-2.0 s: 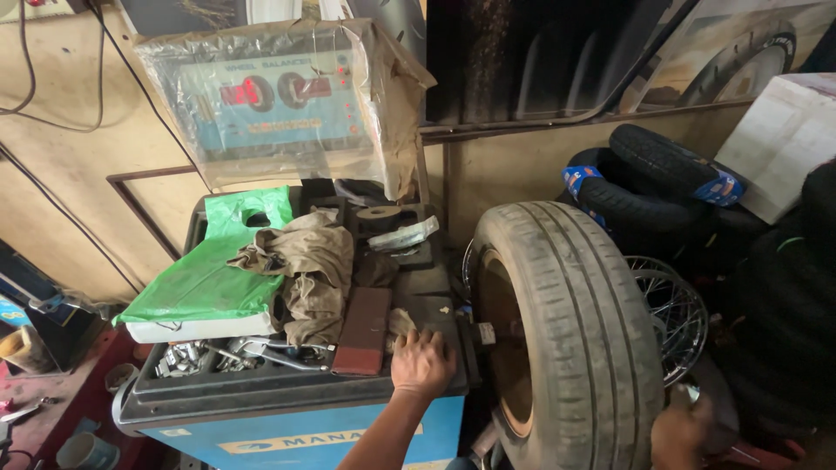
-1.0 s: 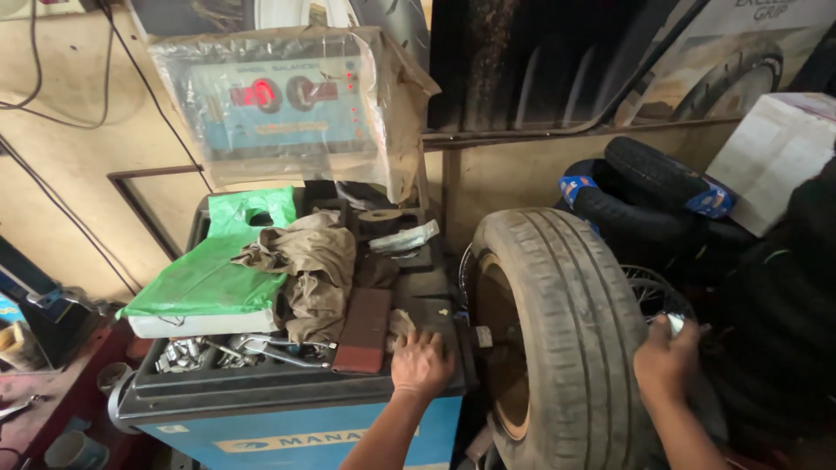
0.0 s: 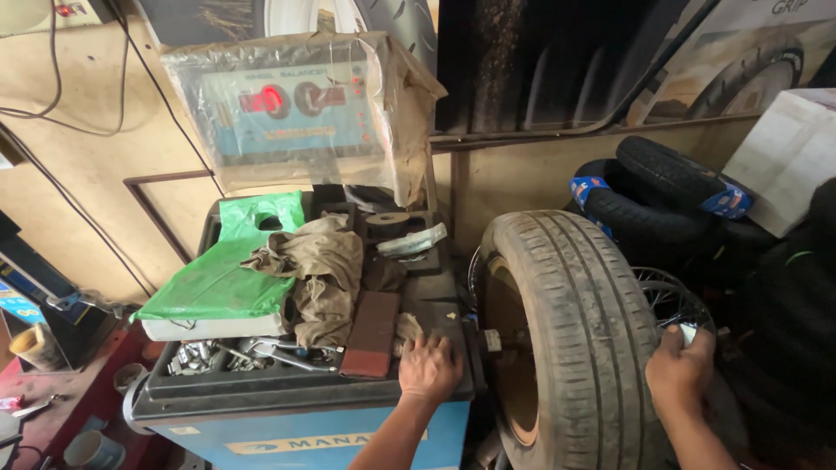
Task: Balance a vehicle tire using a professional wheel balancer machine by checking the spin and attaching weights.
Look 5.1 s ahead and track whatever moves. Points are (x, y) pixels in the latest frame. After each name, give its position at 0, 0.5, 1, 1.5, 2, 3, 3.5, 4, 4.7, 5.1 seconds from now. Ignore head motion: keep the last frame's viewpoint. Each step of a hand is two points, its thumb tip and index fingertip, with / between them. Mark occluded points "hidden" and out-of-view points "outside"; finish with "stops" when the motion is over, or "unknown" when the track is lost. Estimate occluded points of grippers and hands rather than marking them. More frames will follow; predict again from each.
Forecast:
dark brown rag: (384, 274) (384, 274) (384, 274) (384, 274) (395, 263) (394, 192) (431, 199) (521, 306) (528, 320) (526, 290)
silver adhesive wheel weight: (687, 334) (687, 329) (675, 300) (644, 293) (642, 297) (644, 293) (647, 296) (649, 294) (642, 295) (649, 296)
left hand: (456, 348)/(446, 351) (457, 347)/(446, 351) (456, 338)/(447, 339) (415, 306)/(411, 300) (402, 278)/(395, 276) (388, 186)/(387, 177) (411, 154)/(405, 148) (528, 307)/(538, 316) (539, 313)/(556, 309) (530, 285)/(544, 283)
right hand: (674, 327)/(683, 330) (672, 323)/(681, 325) (660, 297)/(671, 296) (631, 290)/(642, 288) (629, 294)/(641, 292) stops

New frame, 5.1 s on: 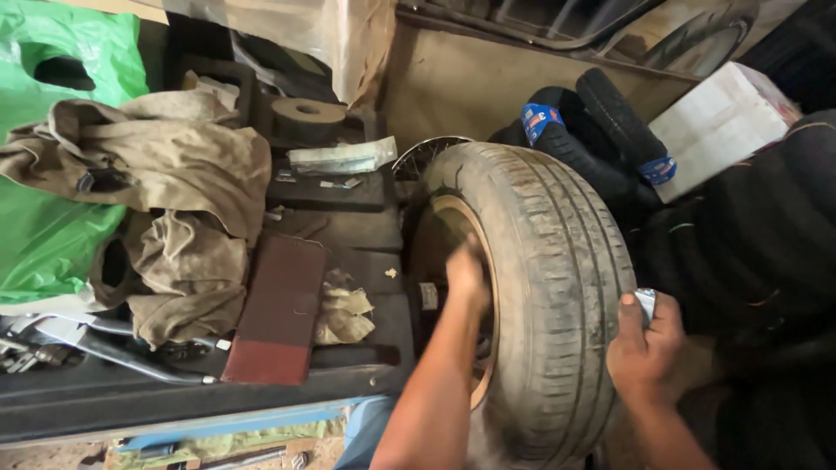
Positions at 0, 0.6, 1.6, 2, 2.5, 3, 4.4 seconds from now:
dark brown rag: (470, 248) (465, 234) hidden hidden (441, 203) (443, 222) hidden
left hand: (472, 240)/(487, 241) (468, 235)/(483, 239) (459, 272)/(470, 282) (430, 208)/(451, 216) (440, 234)/(444, 199) (454, 227)/(452, 214) (436, 208)/(463, 218)

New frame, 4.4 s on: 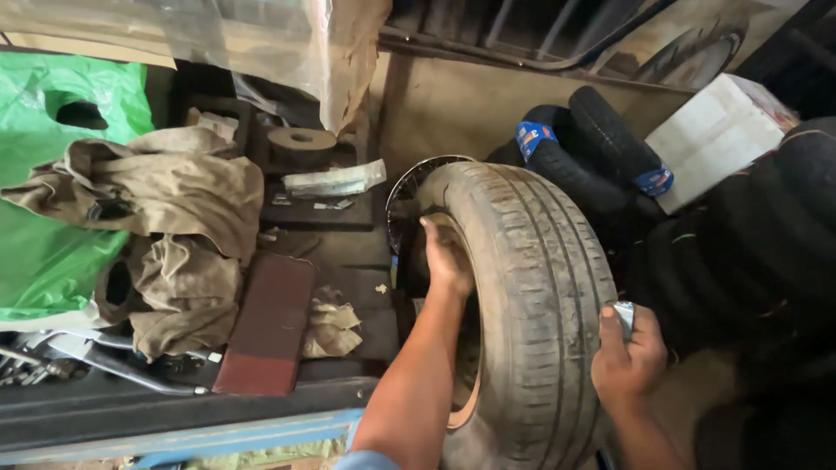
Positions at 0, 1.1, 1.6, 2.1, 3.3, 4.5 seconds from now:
dark brown rag: hidden hidden hidden (431, 256) (434, 234) hidden
left hand: (425, 225)/(453, 234) (428, 238)/(471, 232) (433, 264)/(478, 266) (424, 258)/(431, 249) (418, 222)/(450, 223) (445, 229)/(464, 240)

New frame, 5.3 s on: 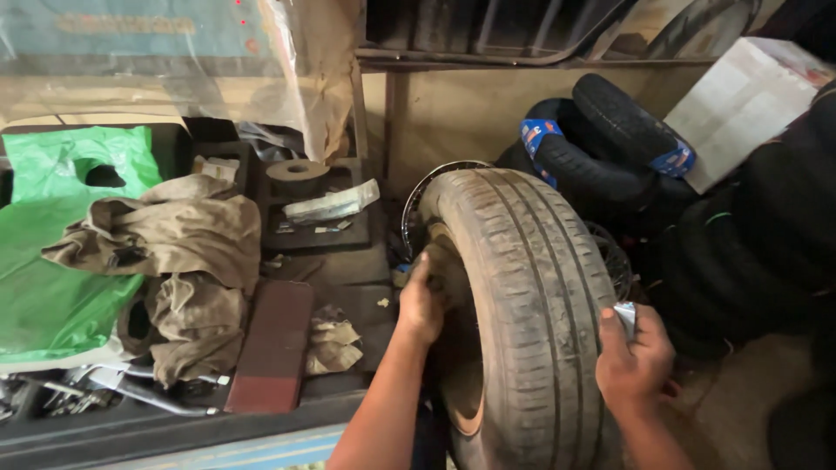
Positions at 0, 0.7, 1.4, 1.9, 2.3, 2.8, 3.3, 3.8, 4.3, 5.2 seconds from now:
dark brown rag: (438, 265) (432, 234) (429, 279) (434, 258) (427, 278) hidden hidden hidden (318, 173) (294, 260)
silver adhesive wheel weight: (624, 317) (613, 316) (618, 324) (619, 323) (618, 322) (615, 322) (616, 323) (612, 320) (610, 328) (525, 393)
left hand: (424, 258)/(437, 256) (439, 232)/(468, 224) (439, 286)/(433, 276) (427, 255)/(419, 262) (438, 275)/(437, 281) (438, 255)/(477, 252) (445, 301)/(482, 314) (413, 235)/(439, 244) (271, 116)/(290, 124) (530, 409)/(529, 400)
right hand: (607, 314)/(610, 317) (598, 311)/(603, 314) (601, 317)/(607, 319) (603, 317)/(606, 320) (601, 316)/(607, 318) (598, 315)/(603, 319) (597, 316)/(602, 319) (596, 313)/(601, 318) (596, 322)/(605, 319) (524, 418)/(531, 368)

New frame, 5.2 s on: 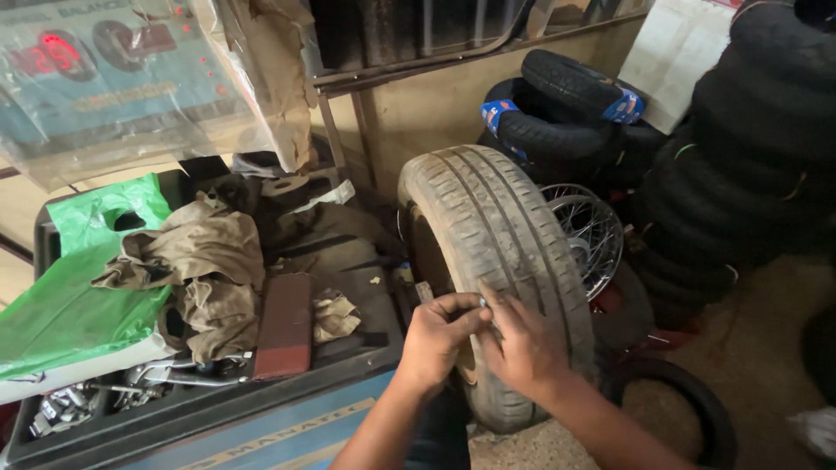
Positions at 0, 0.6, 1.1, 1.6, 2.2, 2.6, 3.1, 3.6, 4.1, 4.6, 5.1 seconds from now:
silver adhesive wheel weight: (482, 303) (462, 321) (462, 328) (462, 331) (468, 333) (466, 315) (471, 314) (471, 318) (478, 321) (467, 308) (472, 308)
left hand: (484, 311)/(488, 309) (454, 311)/(469, 308) (457, 315)/(471, 315) (456, 316)/(469, 315) (459, 319)/(469, 315) (460, 320)/(472, 310) (464, 324)/(474, 313) (467, 331)/(477, 316) (473, 332)/(484, 318) (461, 319)/(468, 303) (466, 320)/(468, 298)
right hand: (487, 325)/(483, 282) (473, 308)/(464, 287) (471, 313)/(469, 303) (468, 319)/(469, 302) (466, 321)/(472, 308) (477, 316)/(481, 299) (478, 325)/(484, 313) (477, 329)/(484, 317) (476, 333)/(486, 312) (485, 322)/(491, 310) (491, 319)/(479, 313)

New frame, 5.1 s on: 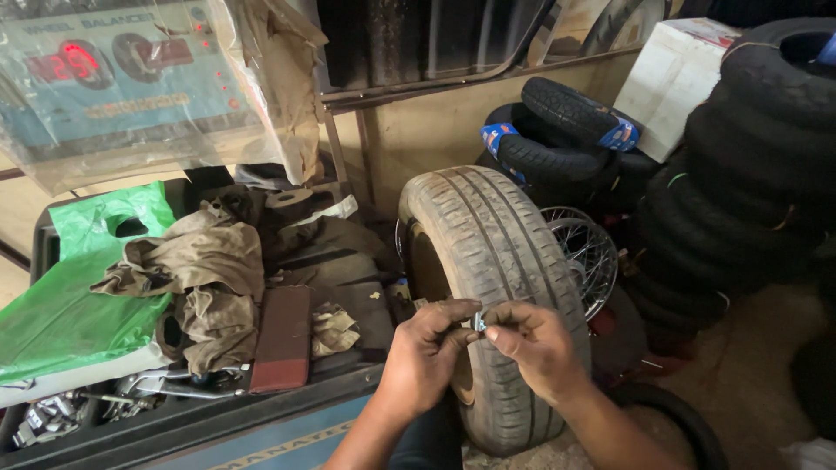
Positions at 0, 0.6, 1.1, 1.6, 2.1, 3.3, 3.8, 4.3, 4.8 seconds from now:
silver adhesive wheel weight: (477, 321) (478, 324) (478, 324) (479, 324) (474, 324) (449, 301) (437, 280) hidden hidden
blue adhesive backing strip: hidden hidden hidden hidden (483, 330) (480, 319) (524, 258) (499, 242) (497, 243)
left hand: (471, 333)/(474, 311) (473, 335)/(475, 316) (471, 335)/(480, 320) (471, 334)/(483, 323) (468, 334)/(482, 323) (432, 291)/(447, 287) (423, 273)/(430, 271) (453, 248)/(457, 255) (452, 243)/(460, 239)
right hand: (495, 332)/(483, 327) (492, 332)/(481, 329) (491, 335)/(486, 334) (493, 335)/(488, 333) (491, 334)/(488, 335) (498, 325)/(495, 325) (535, 263)/(530, 261) (505, 244)/(506, 246) (503, 244)/(504, 245)

